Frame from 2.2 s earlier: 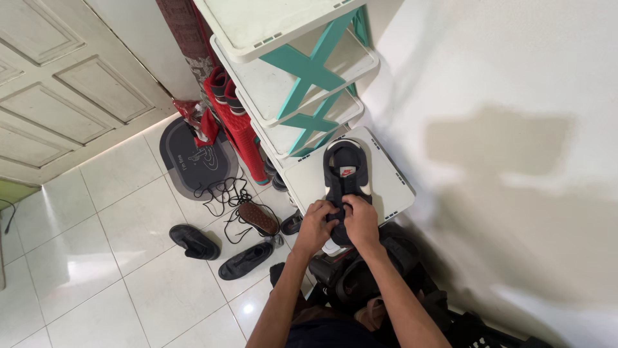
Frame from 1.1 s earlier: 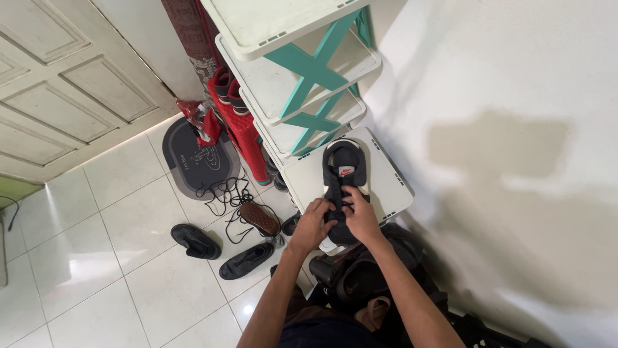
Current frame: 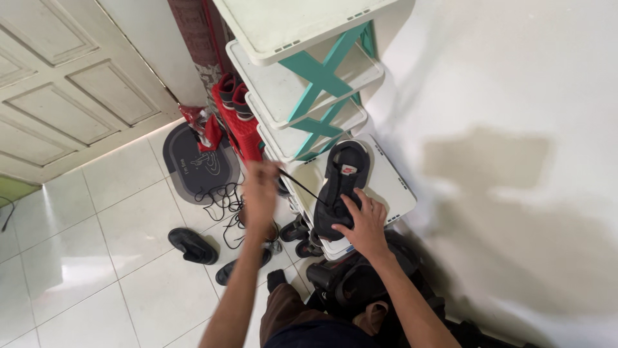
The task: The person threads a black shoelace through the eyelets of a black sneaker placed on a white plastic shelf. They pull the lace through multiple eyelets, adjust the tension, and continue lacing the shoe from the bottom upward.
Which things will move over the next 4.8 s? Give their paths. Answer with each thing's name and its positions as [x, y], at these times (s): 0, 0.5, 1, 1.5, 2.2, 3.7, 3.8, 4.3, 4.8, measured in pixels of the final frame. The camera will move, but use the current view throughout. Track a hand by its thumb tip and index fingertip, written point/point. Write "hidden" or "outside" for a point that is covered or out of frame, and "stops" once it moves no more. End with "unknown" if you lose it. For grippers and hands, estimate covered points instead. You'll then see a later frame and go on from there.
black shoelace: [303, 188] [303, 213] [319, 213] [291, 190] [308, 208] [296, 197] [297, 204] [331, 207] [319, 208]
left hand: [270, 169]/[270, 173] [291, 195]/[285, 200] [320, 212]/[318, 209] [249, 183]/[256, 177] [285, 197]/[286, 187] [284, 183]/[275, 181] [285, 189]/[275, 188] [291, 203]/[292, 197] [277, 224]/[269, 204]
right hand: [334, 227]/[344, 197] [340, 224]/[340, 197] [323, 229]/[325, 201] [319, 218]/[327, 192] [338, 201]/[348, 205] [321, 216]/[329, 196] [322, 219]/[330, 195] [352, 230]/[359, 224] [333, 243]/[341, 231]

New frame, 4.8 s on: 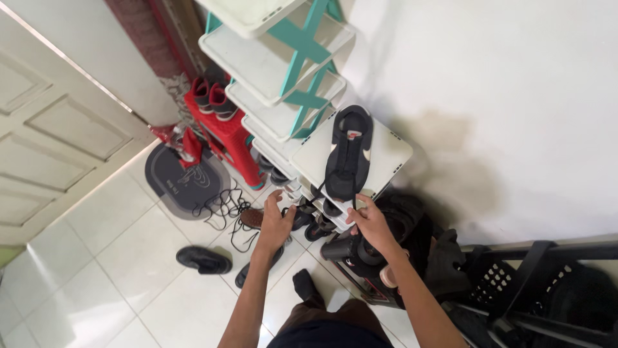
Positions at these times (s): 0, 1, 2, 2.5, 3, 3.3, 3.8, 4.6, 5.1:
black sneaker with red logo: [350, 154] [350, 154] [350, 154] [350, 154] [350, 154] [350, 154] [338, 140] [344, 149] [345, 153]
black shoelace: [328, 182] [311, 270] [278, 320] [300, 292] [331, 211] [316, 215] [322, 175] [318, 162] [320, 167]
left hand: [293, 206]/[280, 189] [285, 322]/[291, 323] outside [223, 345]/outside [264, 266]/[263, 260] [293, 221]/[293, 220] [326, 170]/[322, 163] [298, 161]/[296, 159] [309, 162]/[301, 166]
right hand: [349, 210]/[352, 198] [307, 296]/[297, 299] [278, 299]/[265, 304] [297, 273]/[289, 269] [345, 228]/[345, 228] [335, 215]/[345, 210] [330, 174]/[328, 148] [334, 177]/[333, 152] [339, 170]/[348, 155]

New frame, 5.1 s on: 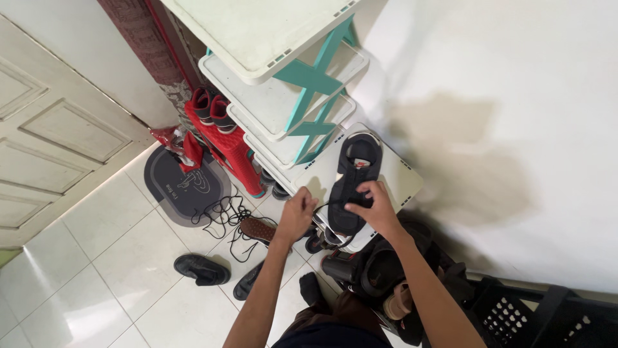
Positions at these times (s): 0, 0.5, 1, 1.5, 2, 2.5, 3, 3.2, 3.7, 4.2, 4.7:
black shoelace: [328, 204] [344, 238] [341, 210] [321, 216] [338, 209] [363, 211] [394, 196] [398, 214] [373, 211] [370, 210] [367, 209]
left hand: [316, 199]/[307, 203] [339, 207]/[334, 215] [351, 221]/[350, 214] [225, 212]/[231, 215] [336, 216]/[326, 219] [338, 207]/[330, 209] [370, 205]/[359, 214] [398, 211]/[386, 211] [355, 197]/[350, 197] [354, 195]/[347, 198] [363, 202]/[352, 192]
right hand: [349, 207]/[359, 191] [350, 226]/[362, 230] [383, 184]/[362, 190] [410, 184]/[396, 188] [366, 201]/[346, 197] [394, 200]/[395, 215] [429, 199]/[425, 202] [419, 189]/[400, 190] [387, 191]/[378, 191] [380, 189]/[387, 193] [377, 205]/[379, 197]

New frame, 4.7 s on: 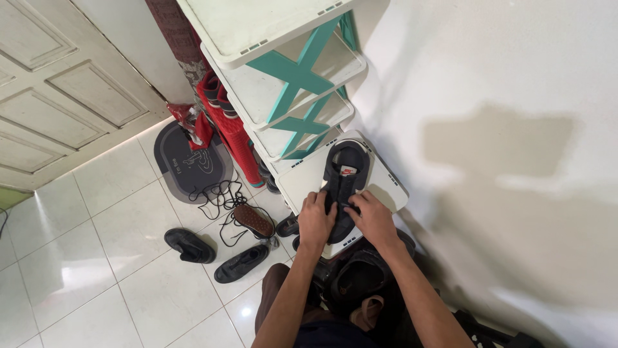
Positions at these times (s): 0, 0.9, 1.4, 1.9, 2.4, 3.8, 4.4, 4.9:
black shoelace: [337, 212] [320, 208] [319, 207] [320, 205] [303, 200] [294, 196] [330, 210] [305, 203]
left hand: [334, 204]/[325, 193] [316, 201]/[317, 197] [316, 203]/[317, 199] [315, 204]/[315, 197] [281, 198]/[278, 188] [223, 184]/[226, 178] [326, 204]/[319, 203] [283, 191]/[280, 189]
right hand: [347, 209]/[350, 202] [329, 205]/[327, 193] [323, 206]/[325, 198] [322, 204]/[326, 197] [333, 201]/[338, 185] [348, 187]/[342, 185] stops

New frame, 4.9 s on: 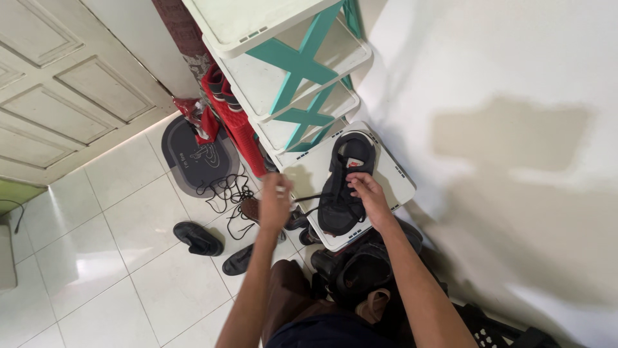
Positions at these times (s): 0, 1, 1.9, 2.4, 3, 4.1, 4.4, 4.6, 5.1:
black shoelace: [312, 197] [297, 188] [307, 204] [290, 203] [308, 191] [301, 191] [307, 191] [316, 200] [351, 205]
left hand: [290, 185]/[287, 183] [329, 199]/[331, 192] [287, 182]/[282, 168] [339, 206]/[347, 182] [271, 162]/[274, 158] [267, 168]/[266, 181] [262, 165]/[260, 174] [272, 168]/[269, 176] [265, 205]/[304, 167]
right hand: [356, 180]/[350, 178] [357, 181]/[351, 178] [356, 182]/[350, 180] [359, 179]/[345, 182] [357, 206]/[354, 206] [350, 203]/[352, 209] [372, 203]/[376, 218] [375, 202]/[377, 212] [365, 199]/[364, 207]

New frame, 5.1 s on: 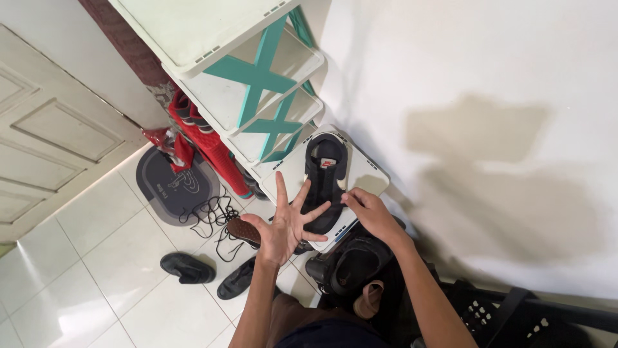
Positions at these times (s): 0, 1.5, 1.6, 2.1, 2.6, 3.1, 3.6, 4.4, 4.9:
black shoelace: [331, 205] [322, 196] [325, 193] [326, 192] [320, 193] [319, 198] [328, 201] [328, 198] [330, 196]
left hand: [245, 214]/[280, 173] [321, 202]/[325, 193] [313, 200]/[317, 192] [324, 184]/[327, 180] [316, 192]/[320, 189] [317, 197]/[318, 193] [322, 198]/[324, 196] stops
right hand: [343, 197]/[345, 205] [332, 181]/[318, 192] [333, 183]/[328, 182] [327, 189]/[327, 186] [324, 184]/[338, 192] [330, 190]/[337, 193] stops

